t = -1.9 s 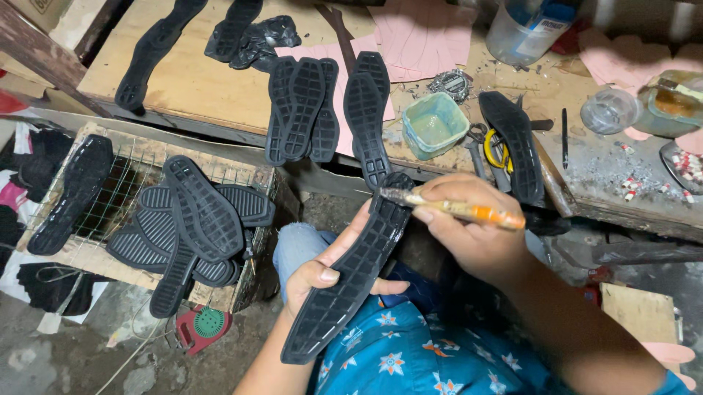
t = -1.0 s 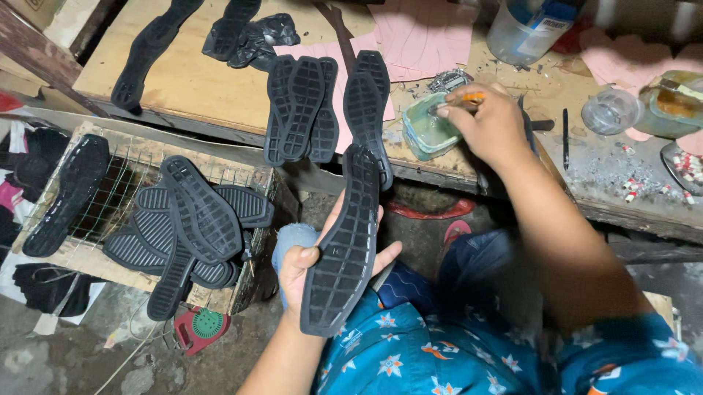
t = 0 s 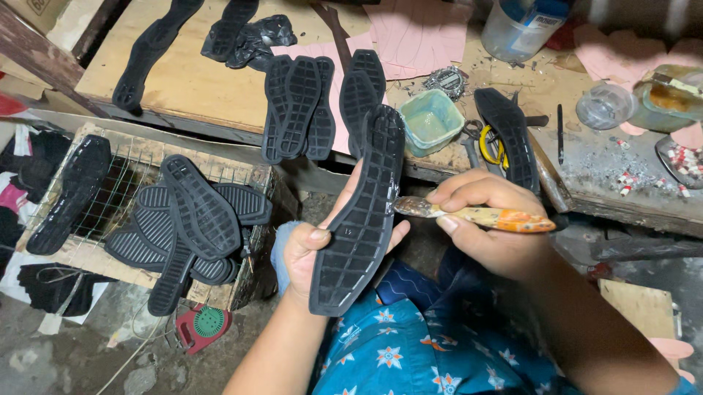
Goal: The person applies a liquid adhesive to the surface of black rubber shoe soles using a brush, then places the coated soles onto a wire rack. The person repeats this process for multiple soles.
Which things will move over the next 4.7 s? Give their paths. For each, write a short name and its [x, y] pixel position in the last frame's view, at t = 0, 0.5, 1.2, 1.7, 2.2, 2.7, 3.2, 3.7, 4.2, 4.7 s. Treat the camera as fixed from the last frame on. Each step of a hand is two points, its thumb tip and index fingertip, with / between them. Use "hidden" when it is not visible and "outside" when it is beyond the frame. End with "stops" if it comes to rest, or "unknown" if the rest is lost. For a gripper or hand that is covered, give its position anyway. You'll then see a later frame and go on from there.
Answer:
orange-handled glue brush: [475, 215] [460, 256] [445, 284] [459, 280] [451, 298] [422, 270] [441, 263] [442, 103] [460, 105] [453, 174]
black rubber sole with grid pattern: [362, 214] [360, 211] [360, 195] [364, 166] [368, 163] [384, 162] [373, 165] [353, 186] [346, 189] [365, 183]
left hand: [320, 237]/[373, 158] [315, 224]/[360, 152] [318, 205]/[359, 135] [319, 188]/[356, 110] [327, 184]/[358, 108] [337, 177]/[376, 108] [329, 177]/[367, 113] [309, 197]/[346, 132] [299, 187]/[342, 135] [328, 175]/[358, 135]
right hand: [447, 219]/[452, 205] [434, 266]/[435, 247] [422, 289]/[420, 265] [430, 284]/[428, 258] [420, 298]/[419, 278] [415, 281]/[404, 263] [426, 277]/[420, 258] [425, 120]/[432, 103] [440, 119]/[444, 109] [428, 187]/[427, 171]

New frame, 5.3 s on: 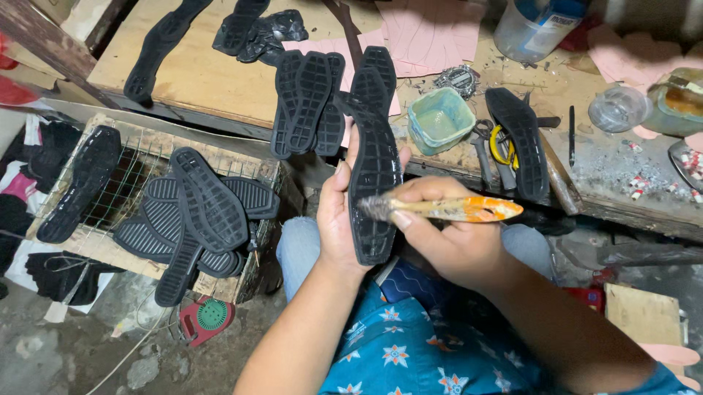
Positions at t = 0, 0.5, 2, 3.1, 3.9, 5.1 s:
orange-handled glue brush: [439, 208] [428, 243] [438, 293] [465, 227] [465, 88] [455, 181]
black rubber sole with grid pattern: [373, 178] [368, 172] [376, 167] [336, 158] [332, 193] [388, 197]
left hand: [340, 166]/[359, 124] [333, 158]/[353, 117] [338, 158]/[368, 109] [285, 154]/[324, 96] [280, 184]/[315, 134] [319, 177]/[372, 134]
right hand: [401, 219]/[404, 202] [394, 254]/[389, 236] [413, 297]/[393, 281] [431, 234]/[430, 219] [447, 105]/[455, 96] [419, 188]/[427, 172]

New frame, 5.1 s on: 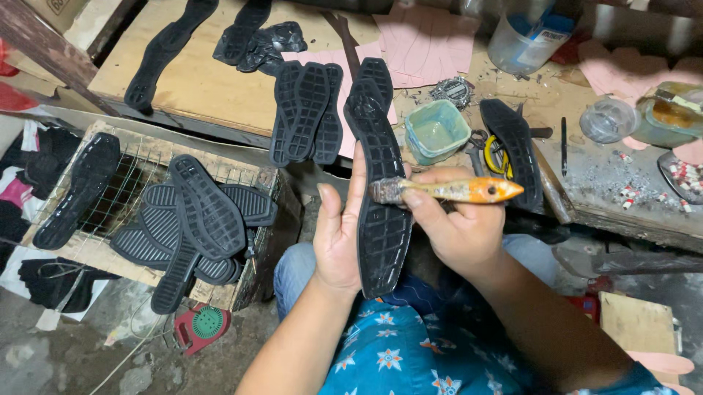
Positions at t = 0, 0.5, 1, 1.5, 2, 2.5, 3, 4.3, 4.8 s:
orange-handled glue brush: [448, 191] [450, 209] [458, 204] [446, 222] [461, 183] [443, 112] [488, 109] [457, 158] [463, 163]
black rubber sole with grid pattern: [383, 206] [386, 217] [363, 223] [366, 235] [364, 236] [341, 230] [333, 228] [338, 234] [340, 228]
left hand: [317, 186]/[368, 145] [314, 196]/[380, 156] [293, 197]/[370, 160] [304, 210]/[380, 181] [303, 213]/[385, 183] [272, 201]/[354, 164] [286, 183]/[352, 153] [321, 197]/[360, 160] [319, 188]/[366, 163]
right hand: [414, 198]/[421, 182] [416, 214]/[421, 199] [429, 207]/[429, 187] [420, 222]/[415, 205] [439, 191]/[435, 172] [427, 128]/[443, 101] [462, 111]/[462, 100] [423, 156]/[429, 142] [434, 163]/[438, 148]

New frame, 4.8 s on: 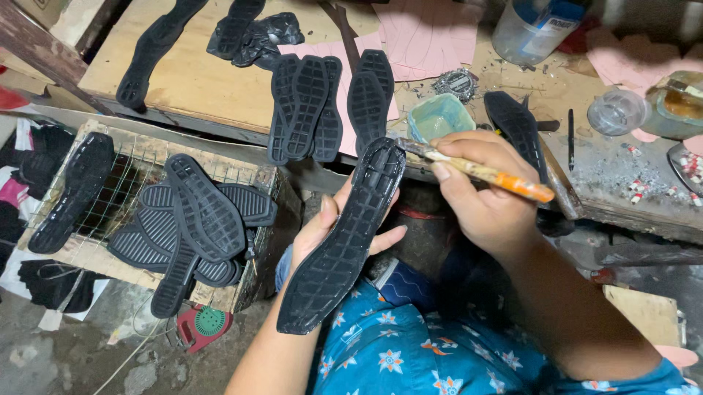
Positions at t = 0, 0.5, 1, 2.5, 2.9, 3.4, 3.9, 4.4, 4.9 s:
orange-handled glue brush: [475, 169] [443, 177] [421, 194] [410, 269] [411, 253] [421, 269] [413, 305] [454, 308] [423, 275]
black rubber sole with grid pattern: [344, 236] [361, 210] [375, 184] [363, 175] [358, 181] [347, 173] [337, 169] [328, 172] [331, 185]
left hand: [321, 195]/[370, 166] [315, 163]/[381, 150] [305, 159]/[382, 133] [290, 157]/[356, 114] [282, 164]/[354, 120] [269, 158]/[339, 111] [256, 155]/[327, 105] [233, 178]/[312, 114] [242, 180]/[319, 123]
right hand: [443, 168]/[447, 153] [410, 182]/[408, 172] [401, 203]/[400, 189] [382, 278]/[381, 257] [385, 263]/[386, 245] [388, 270]/[383, 249] [391, 296]/[382, 285] [406, 293]/[403, 275] [397, 278]/[390, 260]

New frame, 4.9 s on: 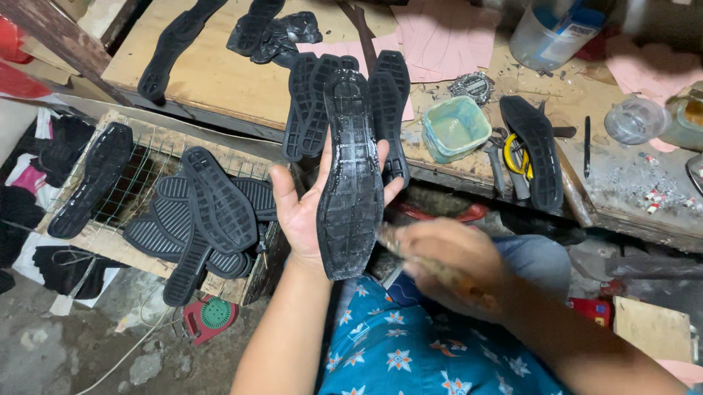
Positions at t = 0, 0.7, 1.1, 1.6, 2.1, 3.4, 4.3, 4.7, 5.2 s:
orange-handled glue brush: [439, 270] [492, 159] [512, 125] [492, 126] [472, 157] [478, 235] [467, 223] [439, 213] [407, 208]
black rubber sole with grid pattern: [351, 178] [375, 211] [374, 226] [382, 243] [381, 227] [348, 191] [140, 205] [107, 185] [103, 187]
left hand: [266, 168]/[341, 117] [296, 193]/[373, 145] [301, 206]/[379, 162] [323, 224]/[396, 185] [317, 198]/[384, 169] [291, 151]/[334, 137] [117, 170]/[127, 171] [91, 177]/[96, 162] [51, 210]/[34, 203]
right hand: [413, 272]/[407, 254] [455, 167]/[456, 156] [475, 136]/[476, 124] [462, 140]/[460, 128] [436, 161]/[438, 145] [443, 245]/[441, 222] [453, 230]/[446, 204] [423, 219]/[420, 198] [391, 217]/[392, 197]

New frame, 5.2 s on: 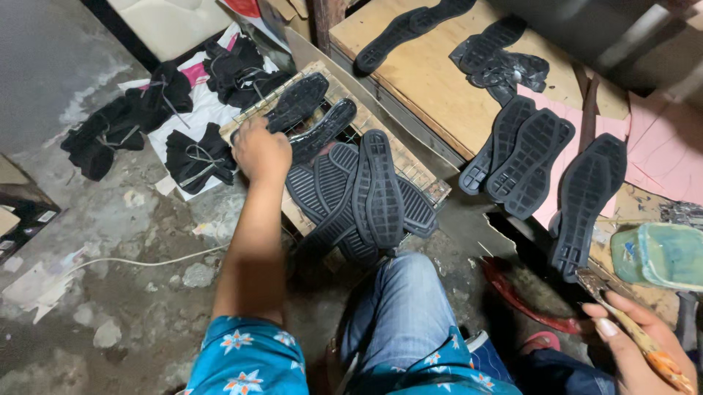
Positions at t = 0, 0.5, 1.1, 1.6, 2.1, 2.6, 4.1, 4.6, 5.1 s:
orange-handled glue brush: [635, 331] [609, 318] [592, 311] [565, 292] [451, 237] [469, 204] [589, 236] [590, 281] [598, 285]
black rubber sole with grid pattern: [319, 134] [307, 138] stops
stacked pair of black grid soles: [378, 190] [378, 190] [378, 190] [378, 190] [378, 190] [409, 185] [513, 219] [518, 251] [522, 252]
black rubber sole with ribbed tread: [333, 225] [333, 225] [333, 225] [333, 225] [333, 225] [391, 192] [424, 211] [432, 225] [418, 237]
left hand: [278, 133]/[267, 120] [267, 152]/[246, 150] [259, 152]/[240, 143] [327, 176]/[315, 175] [393, 214]/[363, 186] [410, 203]/[410, 178] [416, 200]/[422, 164] [415, 183]/[486, 166] [432, 188]/[458, 187]
right hand: [608, 328]/[612, 306] [582, 313]/[586, 293] [567, 308]/[571, 285] [540, 286]/[538, 277] [442, 253]/[440, 238] [451, 216]/[445, 207] [539, 241]/[536, 214] [538, 291]/[536, 257] [546, 292]/[544, 257]

